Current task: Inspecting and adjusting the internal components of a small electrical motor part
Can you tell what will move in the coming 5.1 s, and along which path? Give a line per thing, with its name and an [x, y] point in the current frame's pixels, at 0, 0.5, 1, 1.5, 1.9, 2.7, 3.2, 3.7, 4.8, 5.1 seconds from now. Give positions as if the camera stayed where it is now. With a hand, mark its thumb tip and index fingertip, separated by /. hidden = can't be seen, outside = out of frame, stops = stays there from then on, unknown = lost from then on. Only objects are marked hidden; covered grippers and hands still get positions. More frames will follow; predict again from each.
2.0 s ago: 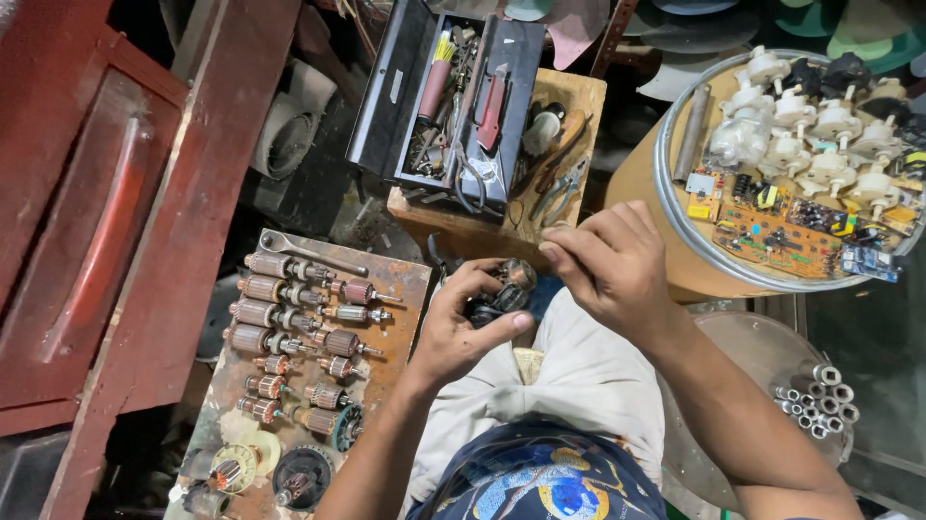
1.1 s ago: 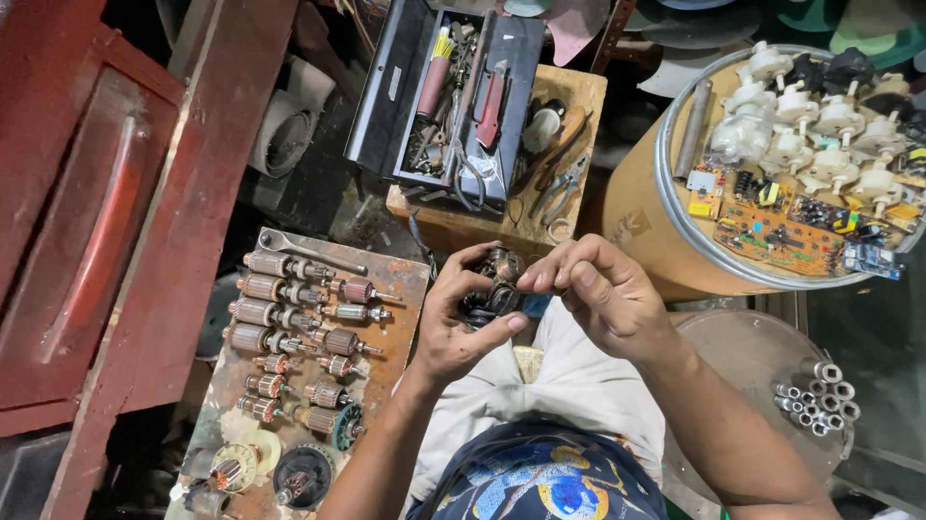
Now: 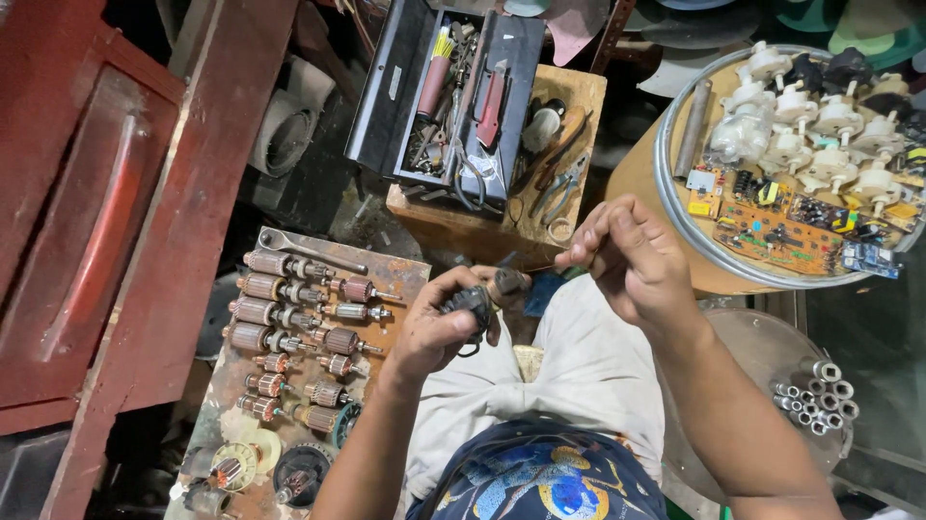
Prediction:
small black motor stator with copper coils and cable: [479, 300] [493, 294] [462, 278] [481, 287] [474, 280] [498, 298] [480, 297] [494, 294] [484, 288] [481, 288]
left hand: [469, 323]/[483, 306] [533, 323]/[505, 303] [472, 297]/[470, 289] [504, 310]/[491, 299] [496, 300]/[487, 295] [528, 330]/[506, 311] [488, 318]/[485, 313] [520, 314]/[500, 302] [499, 296]/[490, 294] [487, 297]/[490, 292]
right hand: [625, 211]/[604, 230] [648, 209]/[623, 230] [600, 252]/[617, 224] [541, 280]/[530, 237] [530, 279]/[521, 279] [567, 260]/[555, 265] [552, 279]/[540, 281] [574, 282]/[558, 292] [597, 284]/[579, 292] [554, 277]/[548, 274]

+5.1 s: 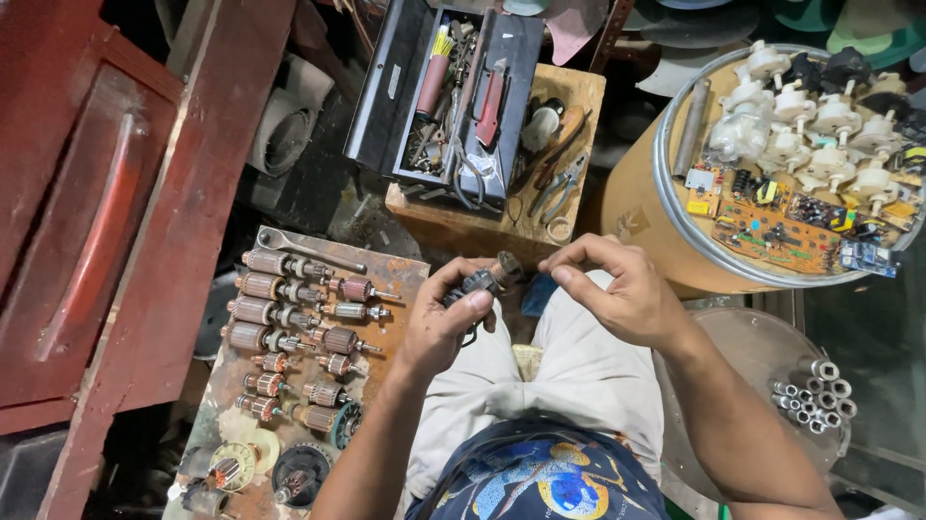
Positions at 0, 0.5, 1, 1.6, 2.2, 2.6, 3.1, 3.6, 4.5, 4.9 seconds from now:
small black motor stator with copper coils and cable: [483, 285] [499, 296] [500, 291] [495, 292] [497, 293] [495, 292] [498, 292] [497, 292] [485, 297] [497, 297]
left hand: [489, 294]/[492, 289] [521, 318]/[506, 307] [535, 320]/[505, 299] [531, 319]/[503, 299] [530, 319]/[505, 301] [533, 319]/[507, 300] [535, 321]/[508, 299] [538, 324]/[506, 301] [529, 315]/[504, 291] [535, 321]/[509, 297]
right hand: [556, 274]/[550, 271] [582, 276]/[570, 283] [583, 264]/[580, 254] [549, 278]/[535, 239] [541, 304]/[537, 301] [545, 285]/[527, 294] [557, 279]/[541, 291] [564, 282]/[545, 295] [587, 250]/[595, 240] [539, 299]/[536, 269]

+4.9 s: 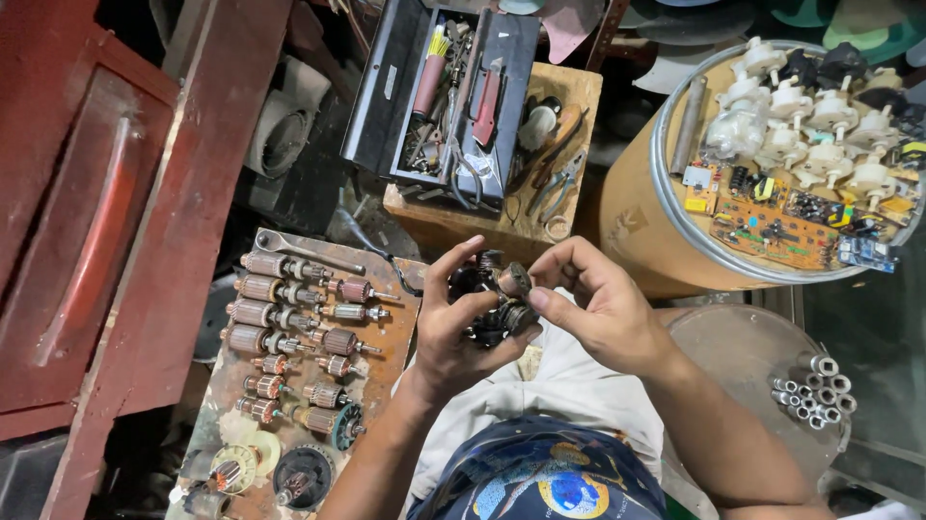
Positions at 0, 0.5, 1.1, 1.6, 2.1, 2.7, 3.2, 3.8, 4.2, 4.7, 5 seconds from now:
left hand: [535, 321]/[509, 297] [521, 349]/[517, 310] [539, 339]/[471, 295] [542, 339]/[473, 298] [536, 344]/[472, 295] [530, 353]/[472, 291] [522, 345]/[479, 284] [543, 342]/[474, 298] [541, 342]/[472, 298] [543, 333]/[475, 297] [528, 339]/[467, 288]
right hand: [539, 299]/[536, 269] [531, 319]/[533, 316] [538, 309]/[531, 305] [540, 307]/[531, 304] [540, 308]/[532, 307] [543, 307]/[532, 307] [545, 296]/[535, 298] [550, 319]/[537, 305] [545, 308]/[536, 303] [539, 304]/[534, 305] [543, 299]/[530, 299]

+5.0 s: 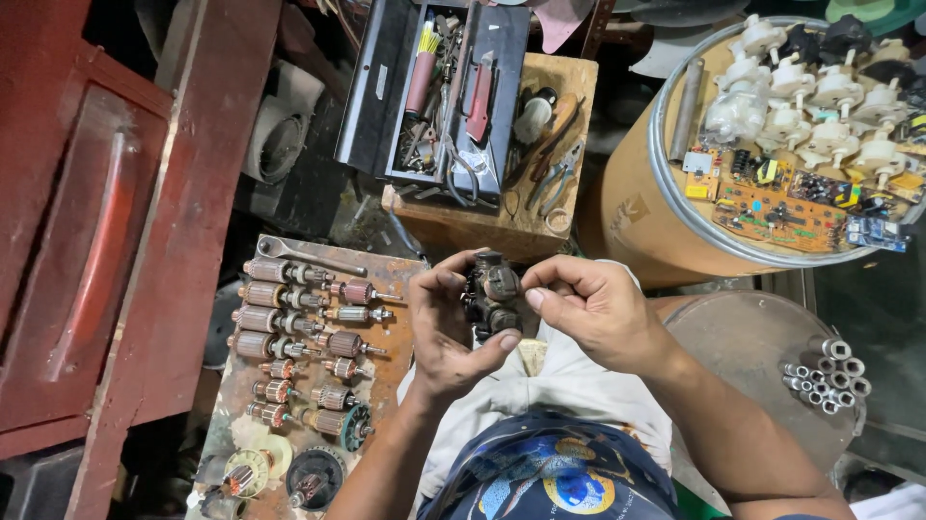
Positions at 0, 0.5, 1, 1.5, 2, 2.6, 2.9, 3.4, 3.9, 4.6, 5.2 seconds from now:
small black motor stator with copper coils and cable: [493, 296] [488, 308] [473, 285] [494, 314] [443, 279] [485, 311] [472, 288] [484, 314] [458, 290] [488, 315] [485, 290]
left hand: [523, 341]/[460, 292] [479, 340]/[478, 268] [500, 310]/[450, 254] [523, 365]/[484, 269] [449, 302]/[418, 244] [512, 369]/[459, 265] [512, 329]/[451, 255] [513, 367]/[468, 270] [469, 331]/[432, 249] [528, 376]/[461, 282] [528, 320]/[456, 263]
right hand: [538, 300]/[525, 300] [556, 245]/[541, 241] [588, 273]/[570, 285] [621, 194]/[601, 200] [643, 218]/[631, 212] [538, 271]/[529, 271] [556, 289]/[555, 309] [603, 211]/[584, 219] [561, 265]/[549, 273] [578, 217]/[560, 220] [612, 297]/[592, 296]

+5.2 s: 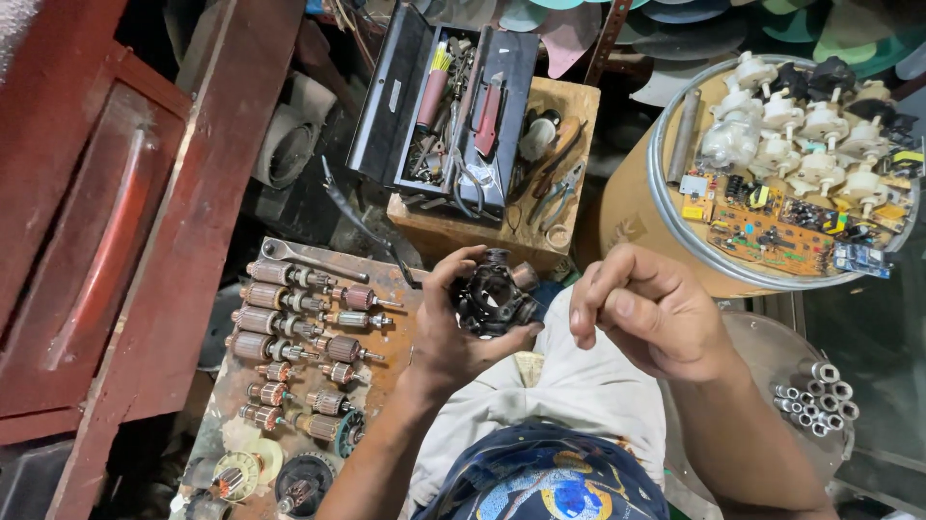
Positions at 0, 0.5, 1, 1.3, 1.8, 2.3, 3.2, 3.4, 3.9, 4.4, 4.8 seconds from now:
small black motor stator with copper coils and cable: [493, 293] [496, 311] [485, 285] [481, 287] [497, 286] [498, 292] [504, 347] [508, 363] [516, 366] [519, 344] [475, 315]
left hand: [533, 324]/[467, 265] [507, 361]/[473, 263] [520, 318]/[458, 254] [526, 312]/[454, 259] [534, 308]/[478, 260] [537, 314]/[482, 260] [549, 410]/[461, 296] [531, 432]/[482, 299] [538, 435]/[489, 312] [552, 404]/[504, 298] [481, 365]/[448, 273]
right hand: [616, 301]/[597, 300] [572, 263]/[552, 235] [598, 317]/[592, 300] [614, 242]/[626, 228] [534, 289]/[537, 242] [540, 282]/[529, 275] [604, 328]/[600, 325] [614, 288]/[605, 282] [597, 375]/[563, 307] [584, 307]/[575, 304] [612, 284]/[608, 277]

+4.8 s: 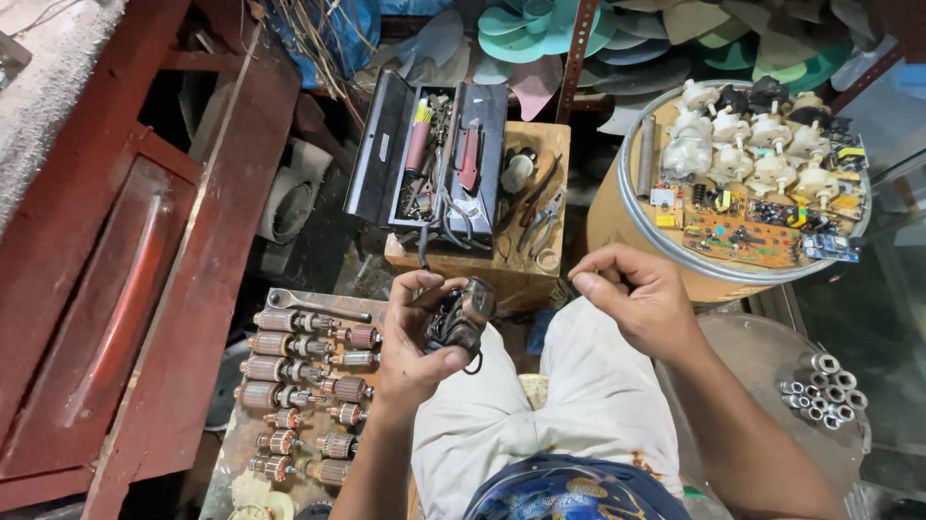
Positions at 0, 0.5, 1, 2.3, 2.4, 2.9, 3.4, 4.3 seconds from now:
small black motor stator with copper coils and cable: [459, 318] [447, 302] [491, 313] [471, 318] [466, 320] [477, 329] [484, 329] [490, 338]
left hand: [466, 361]/[432, 285] [484, 329]/[413, 281] [528, 343]/[463, 283] [498, 347]/[456, 269] [508, 363]/[466, 279] [496, 368]/[466, 284] [503, 365]/[469, 288] [511, 386]/[484, 296]
right hand: [581, 280]/[577, 275] [582, 324]/[581, 329] [533, 317]/[514, 278] [555, 315]/[552, 319] [568, 305]/[566, 307] [607, 257]/[604, 246] [521, 324]/[518, 297] [528, 301]/[523, 305]

